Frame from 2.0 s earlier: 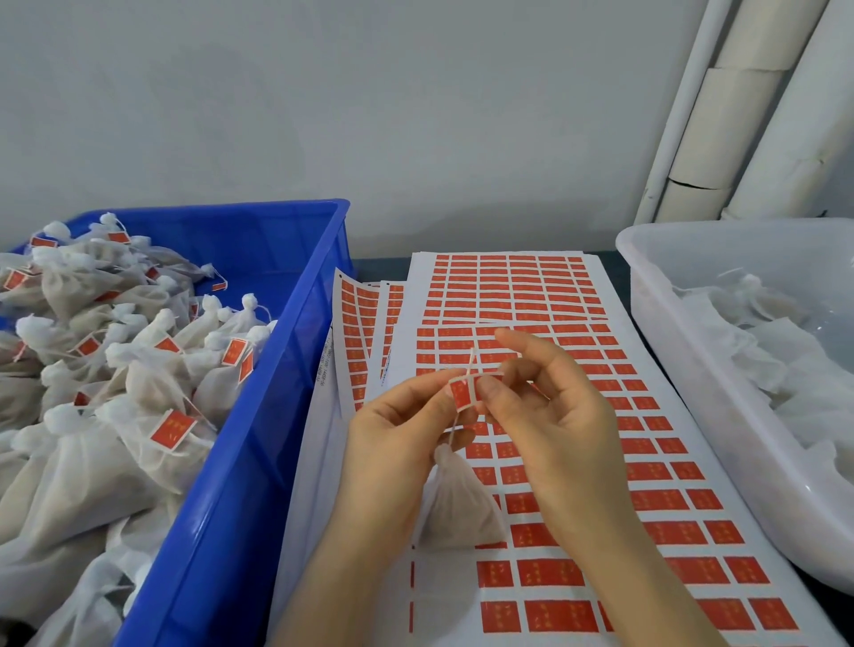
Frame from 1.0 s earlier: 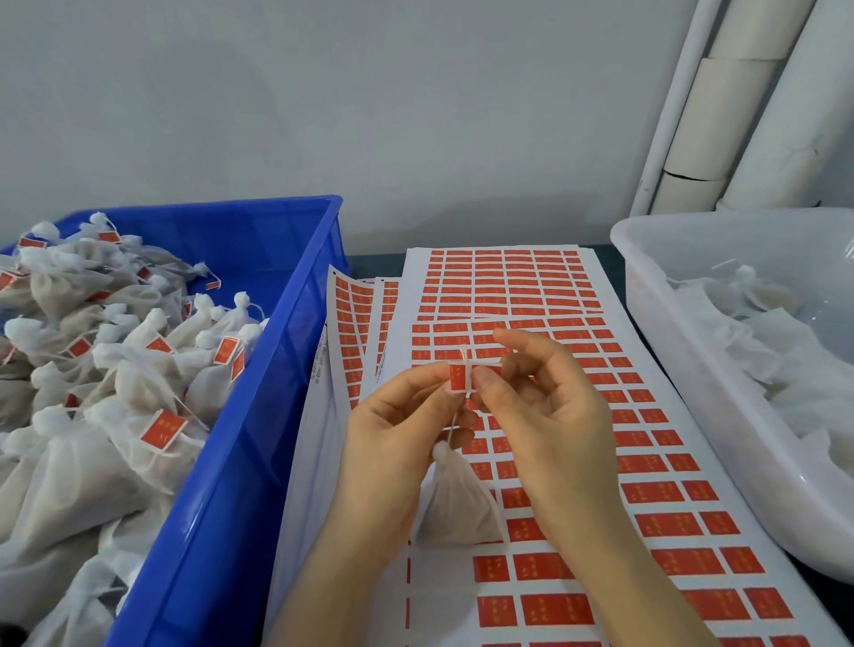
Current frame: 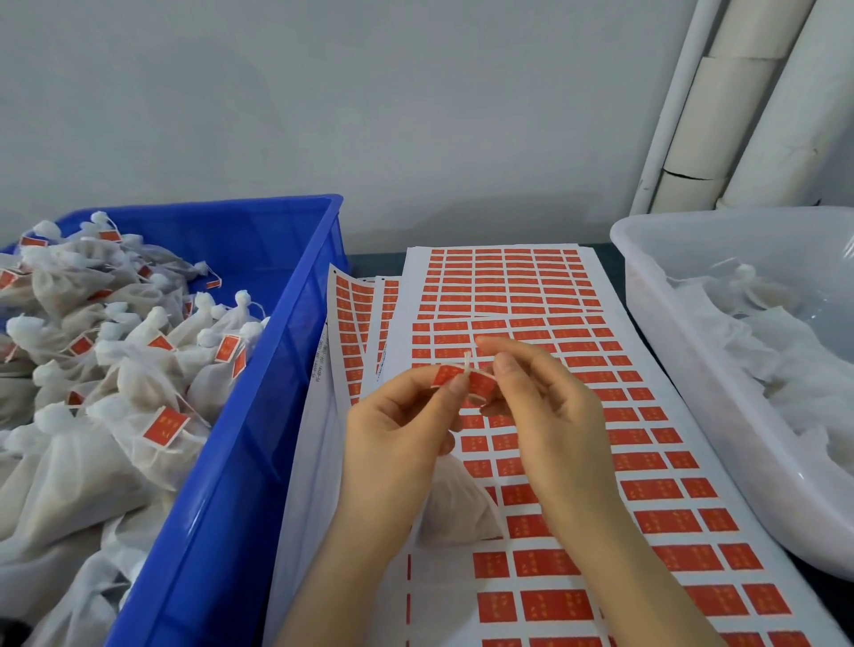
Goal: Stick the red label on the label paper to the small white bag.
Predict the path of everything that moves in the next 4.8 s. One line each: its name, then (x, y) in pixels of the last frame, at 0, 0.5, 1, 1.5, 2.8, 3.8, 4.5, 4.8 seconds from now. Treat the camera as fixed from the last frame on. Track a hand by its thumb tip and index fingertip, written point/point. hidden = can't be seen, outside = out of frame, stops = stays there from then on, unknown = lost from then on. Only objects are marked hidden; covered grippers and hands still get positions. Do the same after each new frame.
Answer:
left hand: (466, 380)/(476, 369) (475, 387)/(485, 382) (467, 383)/(475, 391) (468, 390)/(471, 368) (472, 392)/(468, 356) (453, 374)/(463, 363) stops
right hand: (501, 359)/(479, 337) (490, 366)/(480, 360) (500, 355)/(489, 343) (470, 374)/(476, 373) (492, 362)/(465, 369) (476, 372)/(500, 332) (477, 373)/(505, 350) (476, 371)/(507, 350)

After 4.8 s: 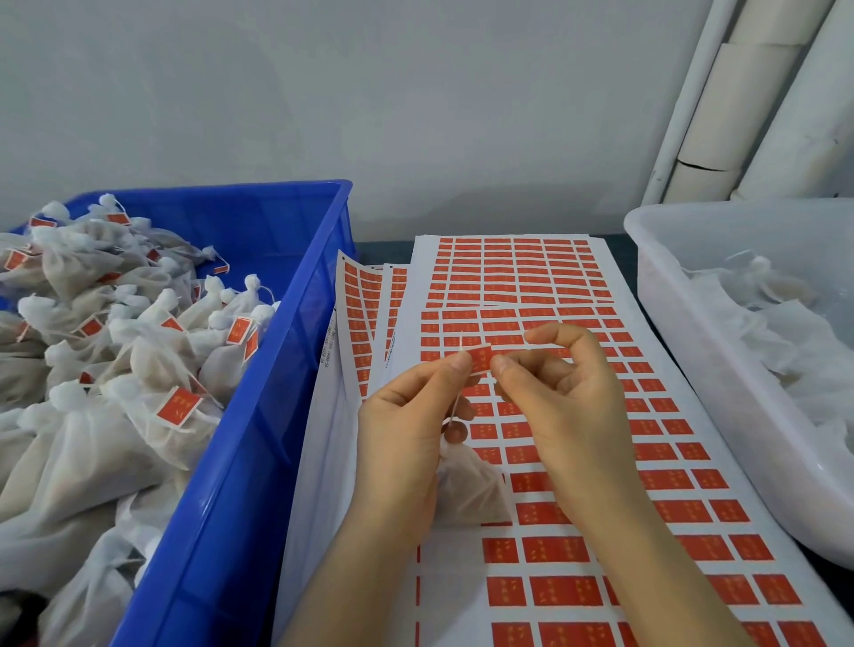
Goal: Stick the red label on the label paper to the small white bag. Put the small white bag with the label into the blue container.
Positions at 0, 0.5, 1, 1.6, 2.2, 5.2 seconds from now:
small white drawstring bag: (470, 487) (469, 491) (472, 493) (484, 496) (486, 495) (189, 304)
red label: (480, 359) (478, 372) (487, 370) (502, 379) (510, 376) (217, 285)
left hand: (465, 353)/(476, 351) (460, 355)/(476, 371) (475, 356)/(485, 357) (491, 370)/(496, 376) (492, 377)/(498, 381) (502, 413)/(513, 401)
right hand: (489, 357)/(521, 336) (495, 357)/(477, 351) (499, 358)/(488, 361) (515, 353)/(498, 354) (513, 349)/(508, 352) (458, 293)/(447, 289)

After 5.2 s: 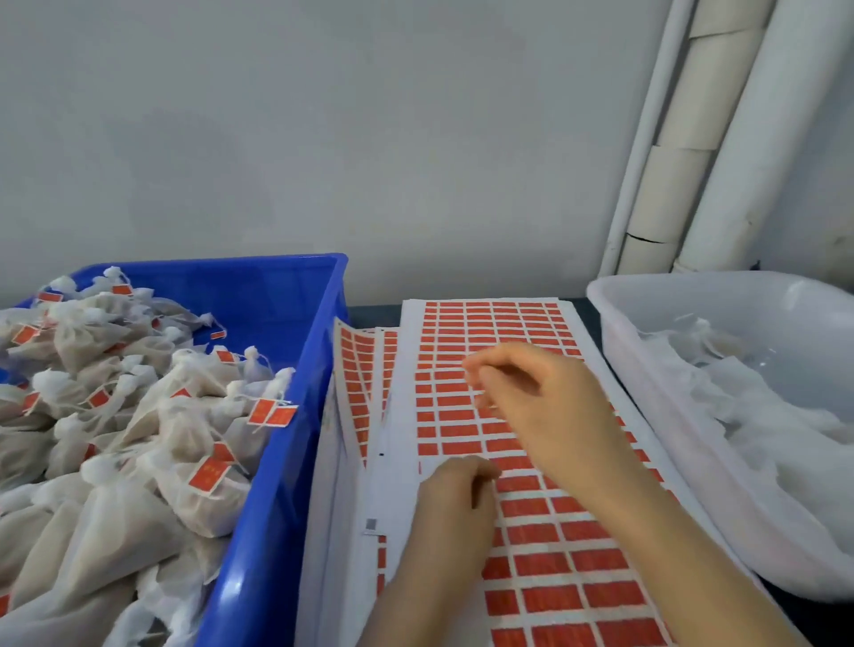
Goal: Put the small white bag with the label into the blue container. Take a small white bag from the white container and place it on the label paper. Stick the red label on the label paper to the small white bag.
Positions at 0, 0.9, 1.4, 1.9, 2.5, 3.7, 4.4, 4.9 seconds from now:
small white drawstring bag: hidden (709, 381) (728, 370) (582, 352) (475, 458) (502, 469) (511, 497) (463, 450)
left hand: (495, 468)/(504, 456) (517, 490)/(503, 455) (522, 502)/(511, 472) (524, 429)/(486, 384) (495, 427)/(468, 403) (534, 458)/(525, 453) (525, 453)/(505, 424) (456, 422)/(491, 429)
right hand: (459, 366)/(451, 364) (715, 380)/(696, 386) (768, 323)/(758, 326) (634, 264)/(627, 270) (515, 387)/(505, 388) (585, 367)/(573, 372) (559, 375)/(540, 380) (522, 398)/(506, 397)

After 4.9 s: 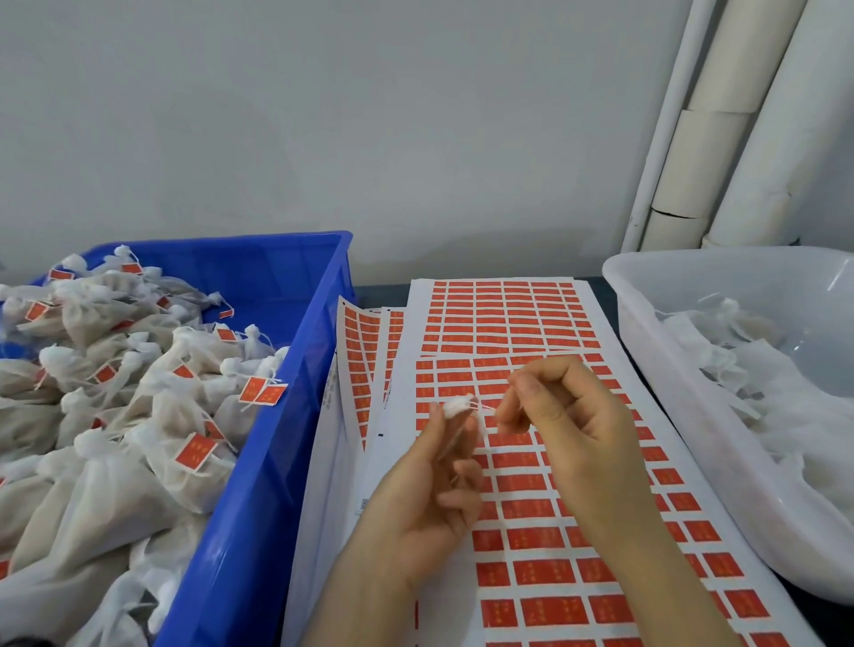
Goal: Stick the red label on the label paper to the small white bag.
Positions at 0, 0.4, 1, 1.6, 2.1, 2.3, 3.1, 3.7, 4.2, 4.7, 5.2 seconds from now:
small white drawstring bag: (456, 434) (441, 437) (448, 449) (438, 442) (436, 443) (441, 445) (447, 464) (452, 472) (477, 468) (476, 471) (476, 459)
left hand: (452, 404)/(489, 413) (435, 403)/(466, 416) (456, 462)/(445, 438) (444, 460)/(431, 429) (411, 427)/(422, 437) (443, 422)/(441, 421) (442, 413)/(449, 404) (440, 411)/(440, 396) (459, 417)/(469, 402) (453, 412)/(463, 415) (461, 418)/(467, 414)
right hand: (517, 380)/(501, 379) (455, 438)/(464, 446) (454, 487)/(461, 497) (432, 465)/(432, 464) (436, 451)/(441, 452) (444, 445)/(448, 450) (449, 445)/(445, 430) (441, 433)/(442, 422) (465, 418)/(463, 420) (484, 421)/(477, 423) (477, 421)/(473, 421)

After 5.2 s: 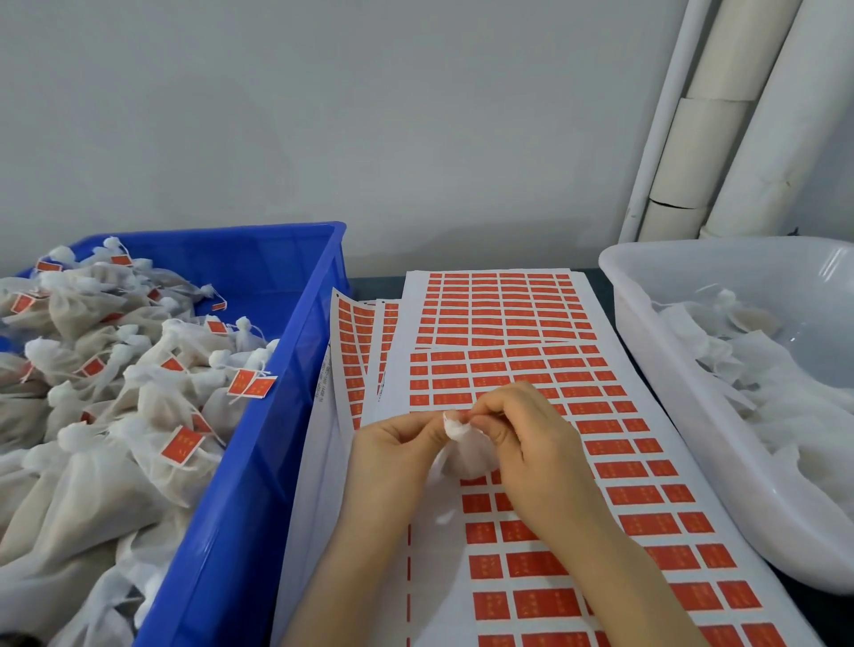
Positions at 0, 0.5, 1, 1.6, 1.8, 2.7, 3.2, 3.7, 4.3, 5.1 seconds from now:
small white drawstring bag: (468, 451) (478, 470) (464, 468) (453, 486) (454, 488) (471, 461) (483, 461) (485, 472) (495, 526) (393, 524)
left hand: (453, 409)/(460, 405) (474, 432)/(486, 430) (456, 403)/(469, 409) (446, 393)/(460, 387) (445, 396)/(461, 385) (505, 420)/(493, 407) (519, 439)/(526, 402) (504, 427)/(512, 423) (500, 428)/(517, 442) (375, 420)/(377, 427)
right hand: (469, 413)/(465, 412) (470, 412)/(458, 418) (460, 403)/(455, 396) (449, 413)/(438, 418) (448, 417)/(436, 422) (511, 383)/(504, 395) (543, 372)/(533, 383) (534, 378)/(536, 385) (508, 382)/(493, 383) (441, 453)/(483, 375)

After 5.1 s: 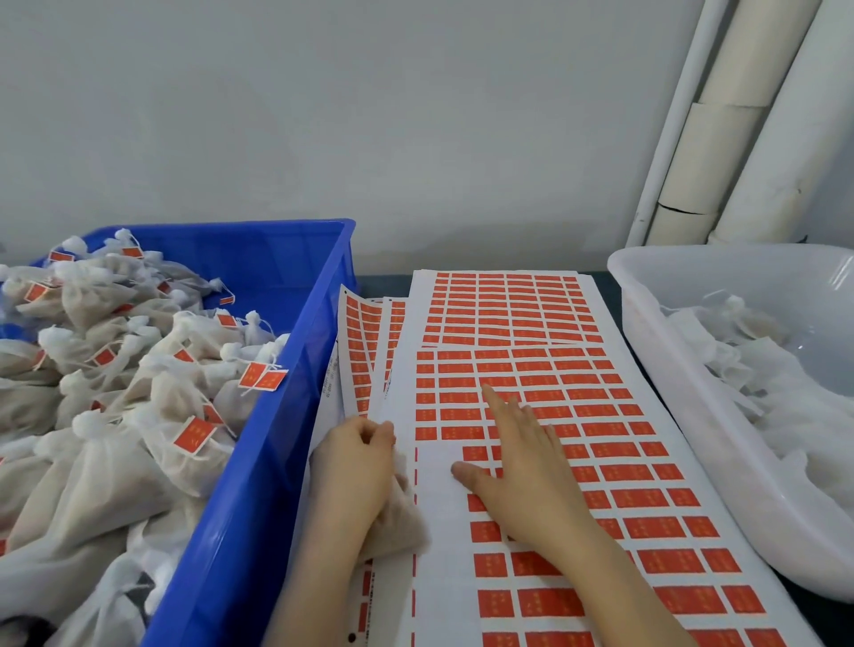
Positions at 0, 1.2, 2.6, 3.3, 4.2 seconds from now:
small white drawstring bag: (398, 520) (404, 497) (414, 496) (399, 499) (411, 485)
red label: (451, 432) (451, 432) (443, 397) (476, 386) (504, 376)
sheet of red labels: (560, 475) (558, 448) (564, 467) (555, 455) (548, 476)
left hand: (382, 417)/(383, 424) (405, 383)/(405, 388) (418, 389)/(434, 393) (394, 377)/(406, 382) (416, 376)/(431, 363)
right hand: (447, 451)/(490, 375) (473, 402)/(474, 358) (440, 396)/(433, 389) (489, 370)/(487, 383) (501, 369)/(502, 360)

